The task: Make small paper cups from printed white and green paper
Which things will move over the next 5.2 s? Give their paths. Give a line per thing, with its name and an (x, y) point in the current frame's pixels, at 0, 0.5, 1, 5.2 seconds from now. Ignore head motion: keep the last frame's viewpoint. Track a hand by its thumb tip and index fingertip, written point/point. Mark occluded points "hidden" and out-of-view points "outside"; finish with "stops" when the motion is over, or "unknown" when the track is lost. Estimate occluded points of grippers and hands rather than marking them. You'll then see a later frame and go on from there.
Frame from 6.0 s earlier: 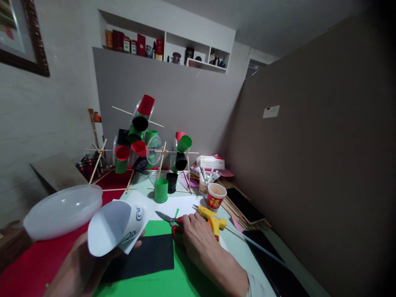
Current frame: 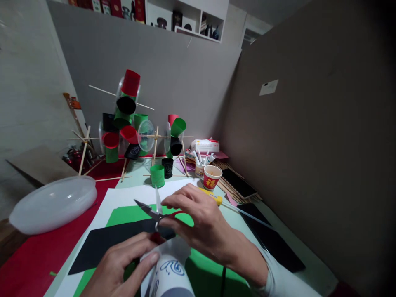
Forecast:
white paper cup with blue print and square base: (168, 274) (169, 287) (169, 291) hidden
red-handled scissors: (159, 220) (165, 232) (166, 230) (176, 240)
left hand: (156, 254)/(160, 248) (160, 256)/(168, 243) (165, 258)/(163, 276) unknown
right hand: (161, 218)/(161, 209) (150, 205)/(156, 202) (197, 166)/(192, 176) (168, 271)/(172, 251)

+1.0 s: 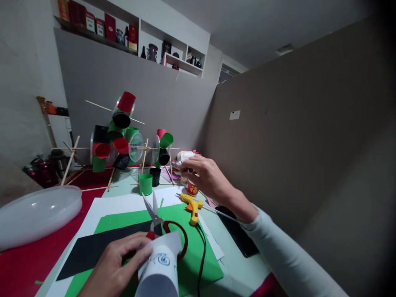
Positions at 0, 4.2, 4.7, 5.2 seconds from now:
white paper cup with blue print and square base: (161, 268) hidden hidden (126, 247)
red-handled scissors: (158, 224) (165, 234) stops
right hand: (183, 172)/(180, 180) (159, 257)/(162, 244) (159, 252)/(162, 244) (169, 242)/(172, 247)

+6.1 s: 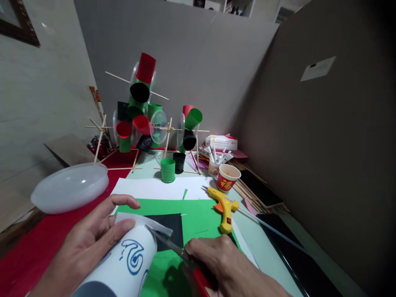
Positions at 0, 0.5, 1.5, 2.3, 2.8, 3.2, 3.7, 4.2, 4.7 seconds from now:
white paper cup with blue print and square base: (124, 264) (124, 267) (106, 278) (118, 267) (131, 271) (132, 268) (127, 272) (124, 275) (125, 277)
left hand: (138, 213)/(130, 203) (137, 212)/(137, 207) (138, 217)/(141, 209) (137, 212)/(131, 203) (144, 216)/(138, 206) (143, 216)/(138, 207) (145, 216)/(139, 208) (140, 217)/(138, 208) (146, 214)/(144, 209)
right hand: (200, 282)/(201, 286) (192, 280)/(202, 278) (190, 289)/(194, 276) outside/(181, 268) outside/(183, 272) (172, 284)/(192, 275) (181, 284)/(198, 282) (184, 281)/(202, 284) outside/(195, 279)

